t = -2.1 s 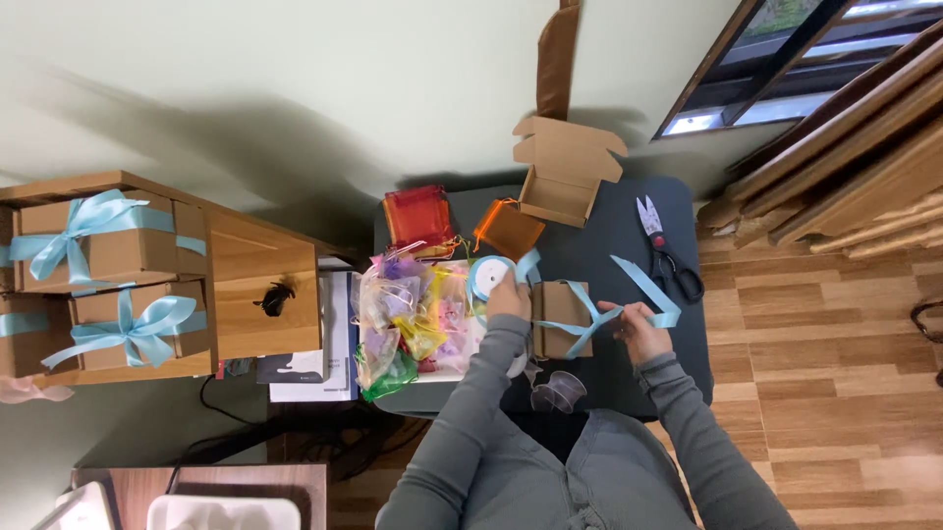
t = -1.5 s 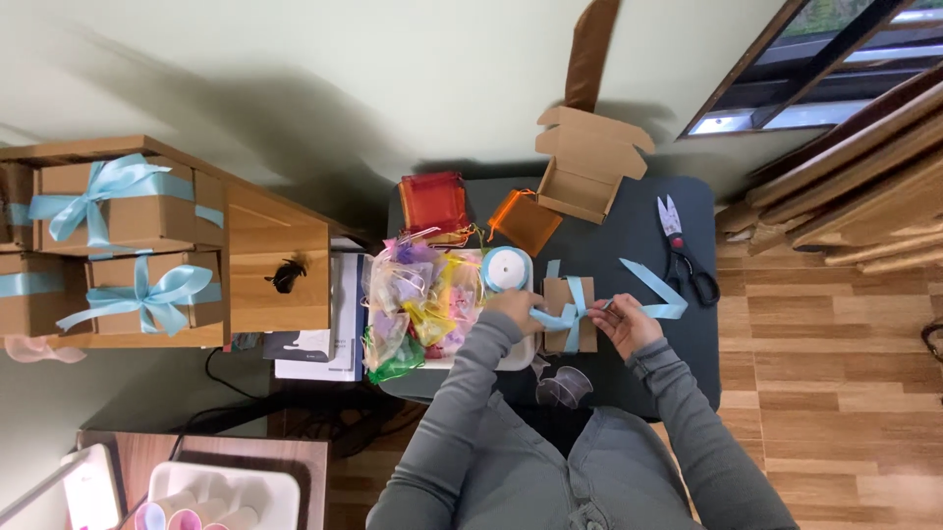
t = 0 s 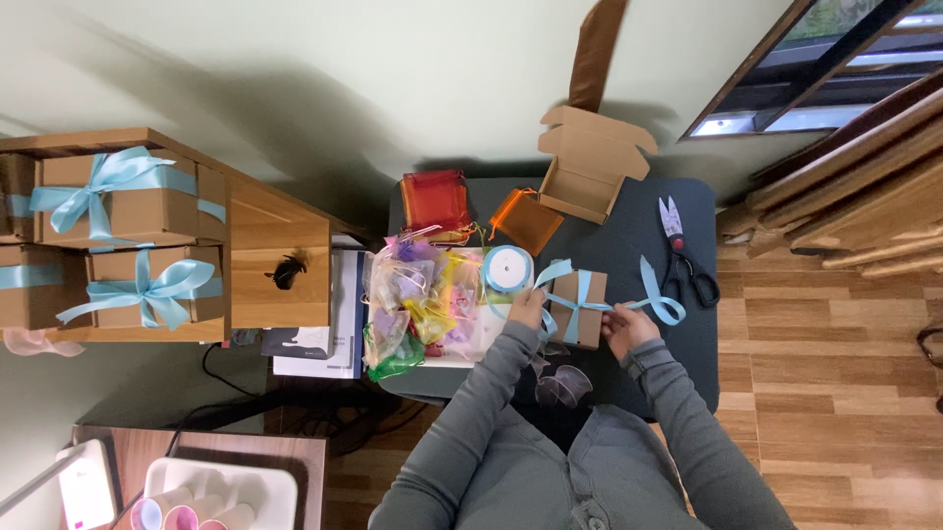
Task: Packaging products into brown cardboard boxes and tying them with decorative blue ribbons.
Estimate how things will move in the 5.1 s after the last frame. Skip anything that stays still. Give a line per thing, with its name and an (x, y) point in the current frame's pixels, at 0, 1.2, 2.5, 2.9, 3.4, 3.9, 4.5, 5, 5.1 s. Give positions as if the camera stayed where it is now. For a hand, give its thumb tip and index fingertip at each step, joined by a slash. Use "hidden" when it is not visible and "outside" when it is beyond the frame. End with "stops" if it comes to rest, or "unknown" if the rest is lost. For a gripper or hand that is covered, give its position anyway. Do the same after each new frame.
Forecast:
small closed brown cardboard box: (576, 308) (597, 296) (590, 307) stops
length of light blue satin ribbon: (581, 305) (601, 298) (591, 307) (592, 302) (612, 287) (595, 275) (604, 279) (588, 292) (591, 300)
left hand: (540, 291)/(547, 293) (560, 295)/(567, 282) (548, 312)/(556, 305) (554, 294)/(546, 287) (602, 294)/(603, 270) (579, 250)/(582, 222) (590, 283)/(595, 279) (569, 292)/(576, 283) (579, 320)/(586, 310)
right hand: (617, 305)/(620, 306) (644, 296)/(640, 298) (620, 327)/(624, 322) (627, 302)/(617, 304) (592, 289)/(592, 269) (564, 294)/(568, 300) (573, 301)/(568, 313) (600, 277)/(577, 299) (598, 290)/(583, 301)

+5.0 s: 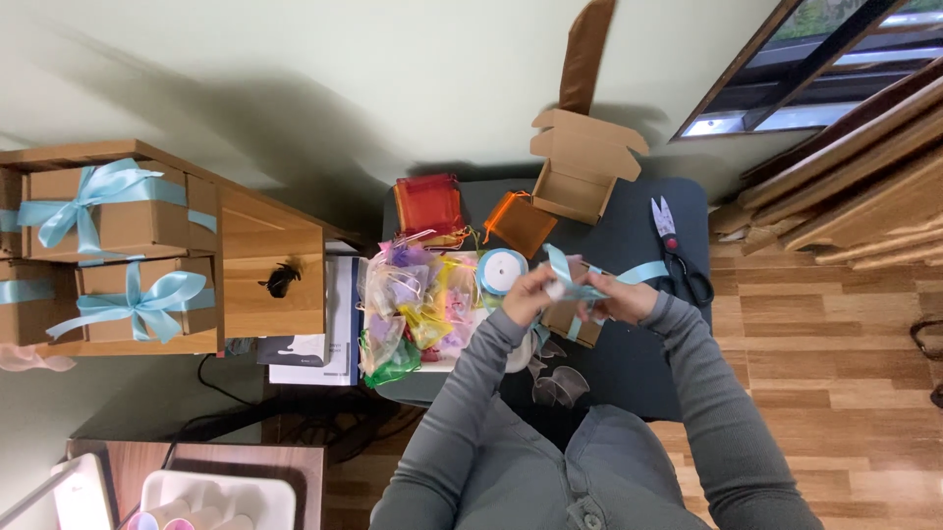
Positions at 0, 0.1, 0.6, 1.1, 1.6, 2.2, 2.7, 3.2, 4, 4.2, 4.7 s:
length of light blue satin ribbon: (582, 291) (585, 300) (582, 296) (582, 295) (578, 293) (578, 306) (578, 313) (578, 306) (577, 301) stops
left hand: (563, 292)/(569, 283) (573, 320)/(580, 310) (578, 307)/(567, 282) (574, 293)/(580, 277) (535, 280)/(535, 265) (531, 304)/(524, 293) (552, 302)/(558, 279) (545, 302)/(557, 289) (535, 292)/(541, 291) (529, 290)/(532, 285) (535, 295)/(534, 288)
right hand: (594, 277)/(572, 299) (592, 290)/(577, 301) (581, 299)/(577, 277) (587, 296)/(592, 288) (620, 294)/(611, 289) (640, 301)/(634, 294) (617, 313)/(616, 312) (610, 314)/(615, 313) (619, 306)/(614, 304) (624, 306)/(619, 303) (627, 299)/(624, 305)

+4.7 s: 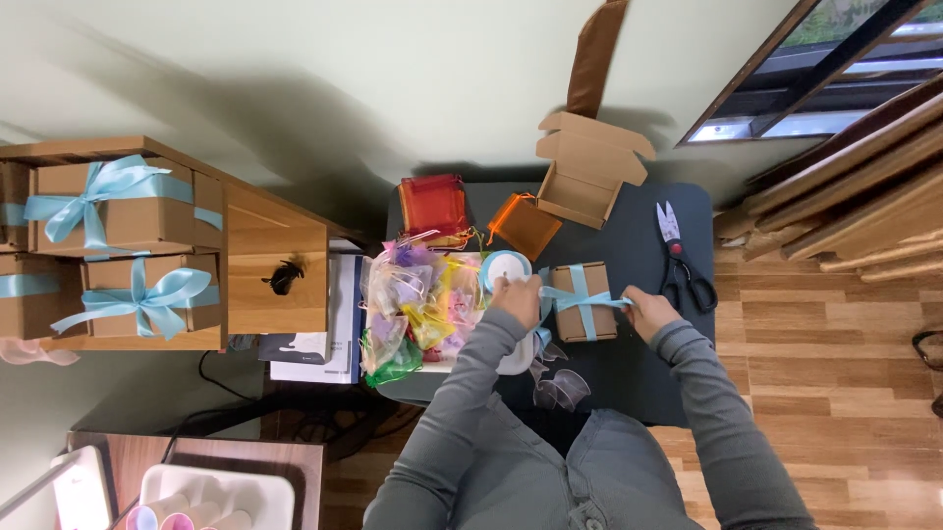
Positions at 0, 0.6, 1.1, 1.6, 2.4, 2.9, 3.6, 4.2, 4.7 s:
left hand: (535, 297)/(534, 289) (563, 291)/(572, 296) (569, 288)/(575, 287) (566, 289)/(568, 287) (564, 294)/(571, 284) (568, 297)/(563, 287) (563, 301)/(570, 289) (572, 307)/(573, 298) (568, 304)/(569, 279)
right hand: (628, 303)/(625, 308) (608, 294)/(602, 308) (601, 308)/(588, 299) (599, 292)/(590, 298) (590, 300)/(585, 294) (587, 302)/(585, 297) (589, 301)/(589, 294) (584, 304)/(581, 296) (580, 311)/(577, 300)

